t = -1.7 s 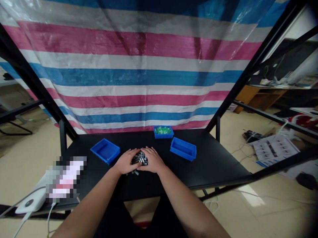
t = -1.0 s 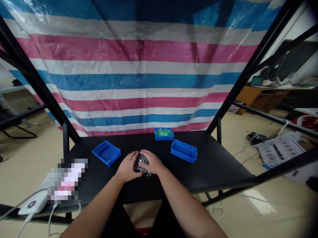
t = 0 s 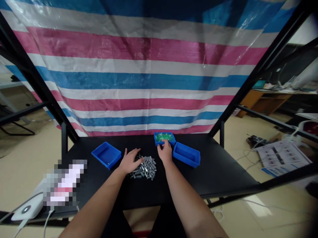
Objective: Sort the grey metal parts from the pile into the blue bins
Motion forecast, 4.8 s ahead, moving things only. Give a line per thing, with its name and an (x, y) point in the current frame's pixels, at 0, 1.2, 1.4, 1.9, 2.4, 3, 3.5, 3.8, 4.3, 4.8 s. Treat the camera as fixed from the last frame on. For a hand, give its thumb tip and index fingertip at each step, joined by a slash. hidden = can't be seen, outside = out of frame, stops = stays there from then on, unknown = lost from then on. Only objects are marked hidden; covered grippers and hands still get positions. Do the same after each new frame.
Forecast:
blue plastic bin: (106, 155) (107, 152) (108, 151) (107, 151) (107, 153) (108, 151) (105, 154) (104, 153) (106, 152) (123, 135)
blue plastic bin: (187, 155) (185, 155) (185, 155) (185, 155) (185, 156) (185, 156) (167, 153) (142, 144) (144, 136) (144, 136)
left hand: (144, 158)/(142, 149) (110, 165)/(111, 163) (111, 162)/(112, 157) (113, 158)/(110, 157) (112, 157)/(110, 157) (120, 149)/(120, 147) (110, 162)/(108, 159) (110, 163)/(107, 160) (113, 163)/(109, 158) (128, 145)/(128, 138)
right hand: (160, 144)/(162, 140) (183, 163)/(182, 160) (183, 163)/(182, 161) (183, 163)/(182, 161) (183, 163)/(182, 161) (183, 163)/(182, 161) (169, 162)/(167, 159) (141, 151)/(139, 148) (154, 143)/(154, 138) (167, 145)/(174, 138)

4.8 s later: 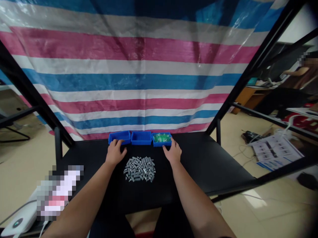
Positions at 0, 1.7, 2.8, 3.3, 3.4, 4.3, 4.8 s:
blue plastic bin: (162, 139) (165, 150) hidden (165, 139) (165, 139) (163, 137) (161, 135)
small green plastic bag: hidden hidden (167, 172) (169, 175) (171, 172) (170, 164) (169, 163)
left hand: (126, 147)/(125, 140) (151, 182)/(135, 158) (143, 184)/(134, 159) (144, 185)/(143, 166) (145, 185)/(144, 167) (145, 187)/(144, 170) (140, 175)/(138, 166)
right hand: (165, 145)/(171, 138) (167, 163)/(167, 163) unknown

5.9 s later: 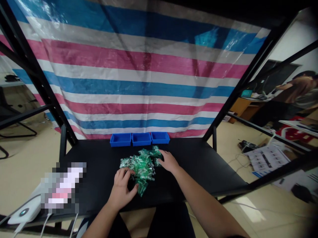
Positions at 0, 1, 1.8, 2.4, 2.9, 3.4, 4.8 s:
small green plastic bag: (157, 162) (162, 168) (162, 168) (162, 168) (162, 168) (161, 167) hidden
right hand: (159, 159)/(158, 151) (164, 162)/(164, 159) (160, 156)/(158, 156) (156, 158)/(153, 150) (155, 149)/(155, 145) (160, 171)/(157, 161) (152, 151)/(152, 151)

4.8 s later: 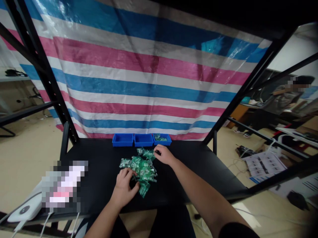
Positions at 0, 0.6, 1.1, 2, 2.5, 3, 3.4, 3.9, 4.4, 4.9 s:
small green plastic bag: hidden hidden hidden (151, 167) (151, 147) hidden hidden hidden hidden hidden
small green plastic bag: hidden hidden hidden (147, 151) (147, 151) (147, 151) (147, 151) (147, 150) (160, 140) hidden
left hand: (136, 181)/(137, 176) (136, 181)/(137, 176) (136, 182)/(137, 175) (134, 176)/(134, 168) (135, 175)/(133, 167) (132, 171)/(129, 167) (149, 146)/(149, 143) (133, 161)/(133, 159) (125, 176)/(126, 173) (126, 177)/(125, 172)
right hand: (155, 152)/(154, 153) (152, 159)/(148, 155) (149, 160)/(147, 157) (149, 172)/(148, 163) (155, 149)/(155, 148) (155, 154)/(157, 156) (156, 153)/(157, 155) (152, 154)/(150, 147) (159, 145)/(161, 141) (162, 153)/(161, 152)

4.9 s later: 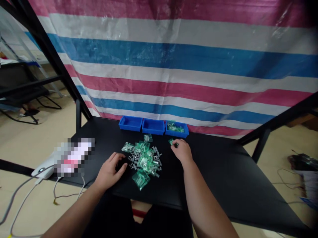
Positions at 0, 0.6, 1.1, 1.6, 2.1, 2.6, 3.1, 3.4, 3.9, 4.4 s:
small green plastic bag: (128, 147) (128, 147) (124, 142) (149, 128) (176, 128) hidden hidden hidden hidden hidden
small green plastic bag: (148, 138) (148, 138) (148, 138) (148, 138) (148, 138) (148, 138) (166, 121) hidden hidden hidden
small green plastic bag: hidden hidden hidden hidden hidden (141, 146) (139, 141) (145, 133) hidden hidden
left hand: (125, 164)/(125, 159) (128, 148)/(125, 144) (122, 142)/(121, 141) (147, 128)/(145, 127) (145, 139)/(143, 136) (139, 147)/(138, 144) (138, 139)/(136, 140) (145, 132)/(143, 132) (141, 131)/(142, 131) (141, 137)/(143, 137)
right hand: (173, 145)/(172, 144) (159, 142)/(159, 138) (151, 144)/(148, 142) (160, 132)/(163, 133) (170, 130)/(176, 129) (149, 140)/(152, 134) (167, 131)/(173, 135) (164, 135)/(168, 140) (157, 142)/(159, 142) (152, 149)/(152, 148)

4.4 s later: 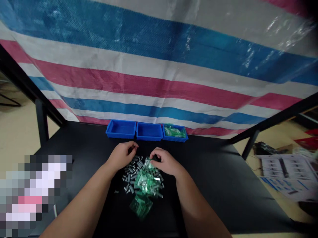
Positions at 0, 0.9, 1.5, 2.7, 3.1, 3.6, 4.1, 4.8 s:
small green plastic bag: (141, 206) (141, 206) (141, 206) (141, 206) (141, 206) (141, 206) (141, 206) (144, 180)
small green plastic bag: (144, 180) (144, 180) (154, 165) hidden hidden hidden hidden hidden
small green plastic bag: hidden (150, 188) (150, 188) (150, 184) (152, 171) hidden hidden hidden
right hand: (152, 162)/(151, 161) (152, 170)/(153, 162) (157, 158)/(154, 154) (153, 189)/(152, 179) (155, 175)/(156, 172) (177, 138)/(182, 137) (149, 192)/(149, 176) (141, 187)/(141, 180)

